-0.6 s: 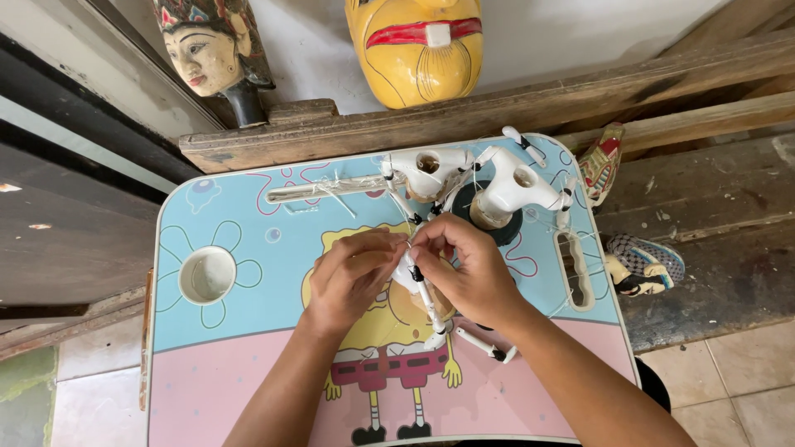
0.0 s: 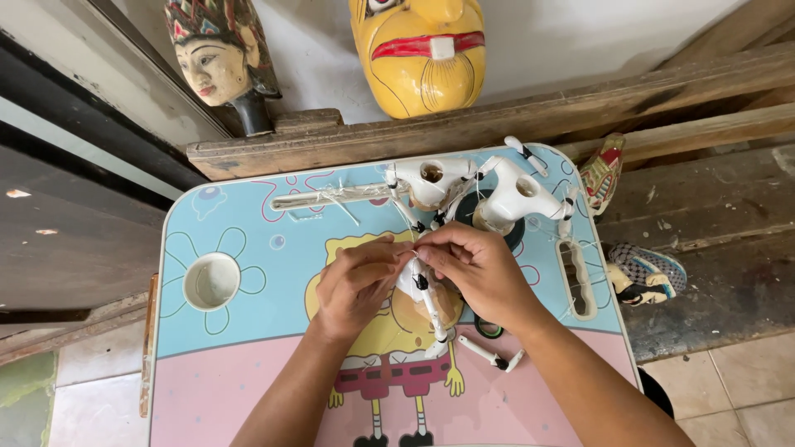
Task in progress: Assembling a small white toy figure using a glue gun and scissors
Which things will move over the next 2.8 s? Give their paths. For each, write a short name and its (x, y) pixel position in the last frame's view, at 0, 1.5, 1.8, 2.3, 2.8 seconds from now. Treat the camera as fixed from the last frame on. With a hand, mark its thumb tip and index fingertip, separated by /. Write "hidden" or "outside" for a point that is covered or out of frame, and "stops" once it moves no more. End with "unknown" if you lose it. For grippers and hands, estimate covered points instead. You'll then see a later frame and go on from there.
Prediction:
left hand: (412, 254)/(398, 269) (407, 255)/(397, 268) (409, 258)/(391, 271) (403, 259)/(393, 260) (392, 248)/(401, 245)
right hand: (423, 253)/(412, 245) (427, 247)/(413, 238) (436, 239)/(427, 234) (441, 241)/(431, 237) (446, 245)/(430, 244)

